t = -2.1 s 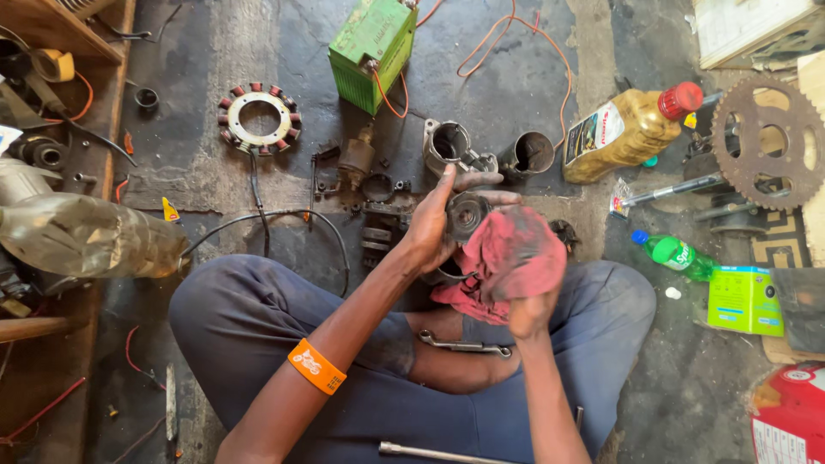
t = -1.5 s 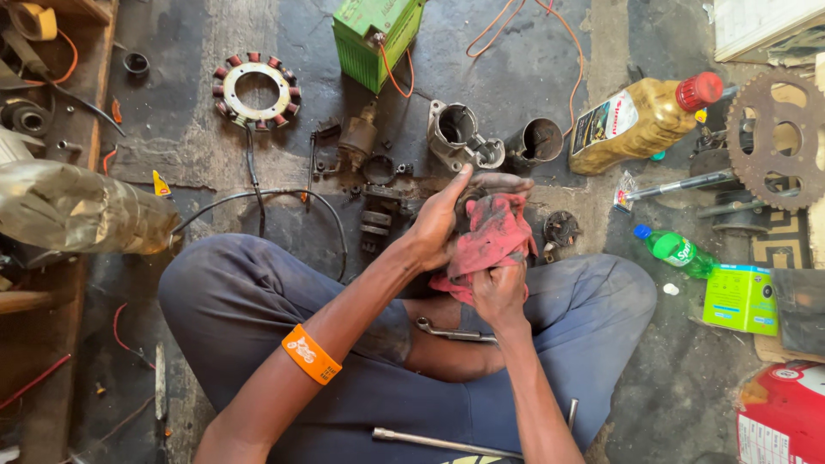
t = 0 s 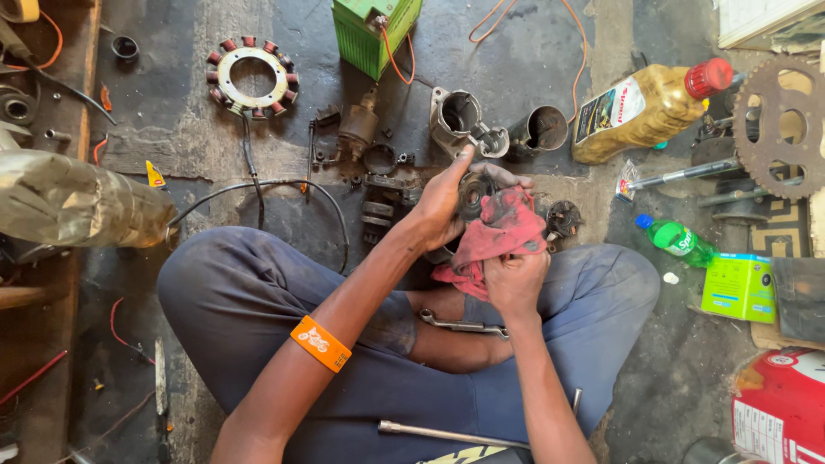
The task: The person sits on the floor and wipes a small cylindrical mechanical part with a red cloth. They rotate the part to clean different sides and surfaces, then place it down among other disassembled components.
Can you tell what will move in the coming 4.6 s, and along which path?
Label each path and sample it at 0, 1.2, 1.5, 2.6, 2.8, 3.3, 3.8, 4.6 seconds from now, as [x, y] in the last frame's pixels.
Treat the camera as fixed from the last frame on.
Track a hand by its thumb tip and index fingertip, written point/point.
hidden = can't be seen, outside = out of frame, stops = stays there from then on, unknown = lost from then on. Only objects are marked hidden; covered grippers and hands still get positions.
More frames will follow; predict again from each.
red cloth: [496, 240] [504, 242] [504, 250] [473, 246] [480, 249] [491, 260] [474, 259] [499, 252]
small round dark metal part: [476, 197] [475, 200] [475, 203] [470, 202] [471, 204] [482, 213] [485, 221] hidden
left hand: [467, 145]/[509, 184] [467, 143]/[511, 188] [463, 140]/[517, 191] [472, 158]/[485, 193] [470, 153]/[486, 189] [490, 161]/[509, 206] [489, 160]/[501, 223] [511, 183]/[519, 229]
right hand: [483, 232]/[493, 216] [495, 234]/[501, 214] [518, 244]/[525, 208] [450, 252]/[463, 224] [464, 253]/[470, 233] [512, 238]/[503, 236] [476, 252]/[494, 209] [506, 233]/[509, 214]

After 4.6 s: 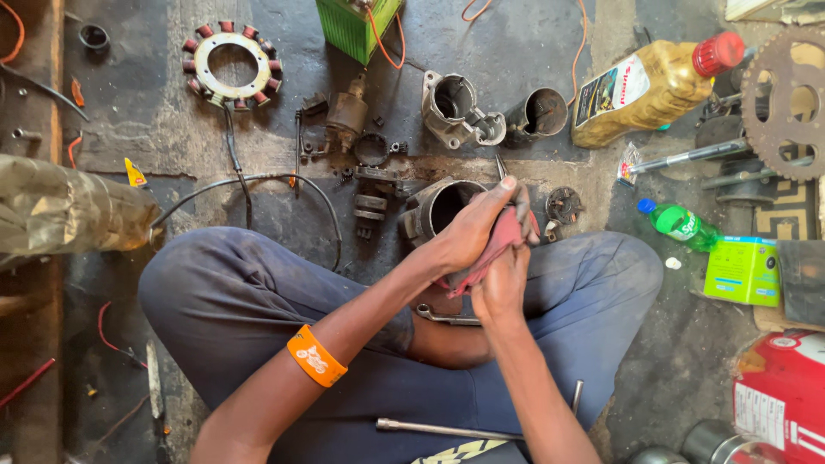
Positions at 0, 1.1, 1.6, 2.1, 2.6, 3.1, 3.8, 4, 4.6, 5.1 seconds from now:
red cloth: [494, 247] [491, 251] [485, 247] [474, 254] [482, 256] [449, 308] stops
small round dark metal part: hidden hidden hidden [495, 213] [468, 197] [474, 200] [471, 196] [466, 188] [482, 218] [483, 222]
red-handled needle-nose pliers: [518, 200] [518, 200] [518, 200] [518, 200] [518, 200] [518, 200] [571, 203] [593, 204] [482, 282] [487, 274]
left hand: [506, 177]/[515, 224] [504, 183]/[525, 232] [497, 175]/[518, 235] [484, 167]/[518, 228] [435, 130]/[511, 181] [430, 119]/[528, 184] [415, 117]/[537, 161] [413, 114]/[530, 151] [435, 122]/[559, 196] [447, 130]/[561, 210]
right hand: [501, 226]/[504, 205] [502, 228]/[490, 207] [497, 223]/[488, 207] [481, 233]/[480, 213] [494, 252]/[483, 226] [546, 430]/[522, 387] [517, 210]/[509, 201] [587, 229]/[578, 205] [499, 309]/[467, 272] [511, 302]/[476, 276]

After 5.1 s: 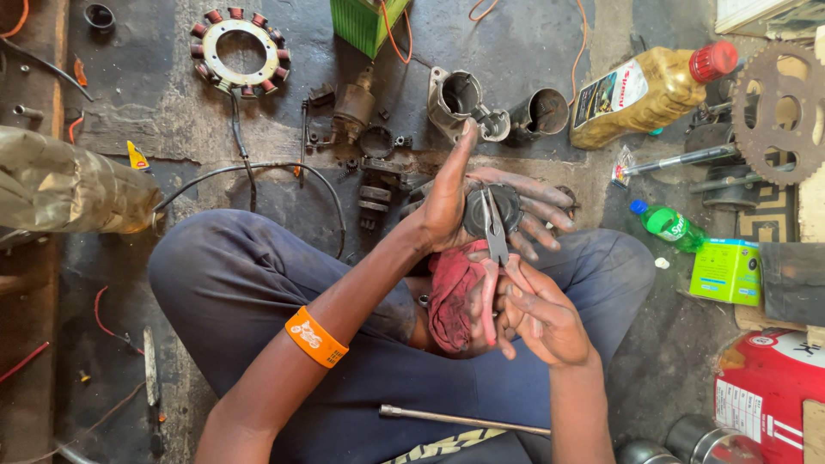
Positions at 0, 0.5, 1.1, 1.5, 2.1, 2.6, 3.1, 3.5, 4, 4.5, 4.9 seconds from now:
red cloth: [455, 295] [455, 295] [455, 295] [455, 295] [455, 295] [455, 295] [455, 295] [455, 295] [455, 295] [497, 230] [468, 245]
small round dark metal part: [491, 210] [494, 213] [494, 210] [489, 194] [489, 194] [488, 199] [490, 194] [480, 189] hidden hidden hidden
red-handled needle-nose pliers: [498, 258] [501, 259] [499, 259] [515, 219] [511, 214] [503, 226] [548, 242] [532, 228] [513, 211] stops
left hand: [461, 119]/[566, 201] [467, 121]/[569, 205] [468, 121]/[567, 199] [460, 117]/[549, 160] [466, 122]/[549, 160] [470, 124]/[549, 172] [461, 119]/[547, 161] [436, 111]/[540, 137] [439, 102]/[551, 131] [507, 177]/[517, 124] [469, 150]/[488, 125]
right hand: [515, 289]/[479, 265] [517, 291]/[484, 266] [516, 294]/[487, 256] [523, 250]/[520, 194] [527, 248]/[518, 195] [506, 262]/[513, 206] [536, 274]/[557, 215] [512, 213]/[531, 190] [469, 285]/[488, 268] [502, 219]/[507, 189] [475, 210]/[470, 181]

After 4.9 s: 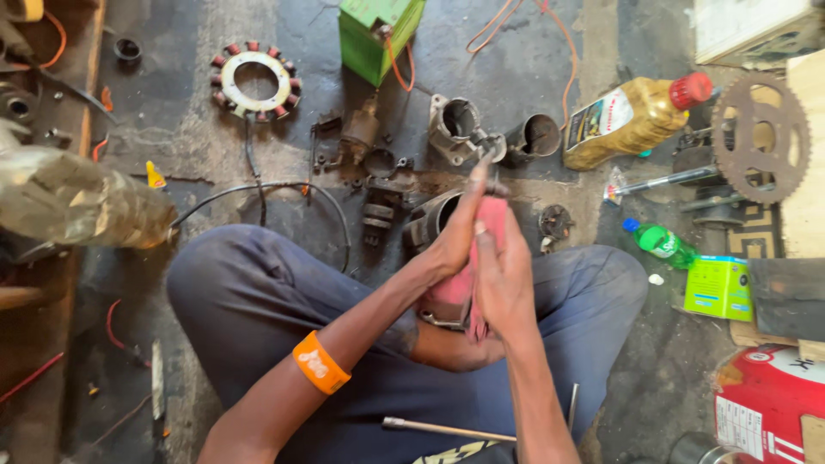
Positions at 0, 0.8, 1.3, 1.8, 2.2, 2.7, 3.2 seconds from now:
red cloth: [474, 258] [466, 266] [599, 248] [582, 261] [573, 262] [589, 261] [503, 262]
left hand: [474, 171]/[491, 148] [456, 165]/[498, 142] [437, 141]/[519, 152] [485, 208]/[519, 169] [490, 160]/[535, 187] [493, 186]/[532, 175] [503, 189]/[492, 230]
right hand: [480, 226]/[475, 200] [480, 221]/[484, 210] [672, 279]/[654, 253] [654, 275]/[648, 231] [647, 253]/[632, 211] [653, 261]/[653, 219] [507, 233]/[510, 228]

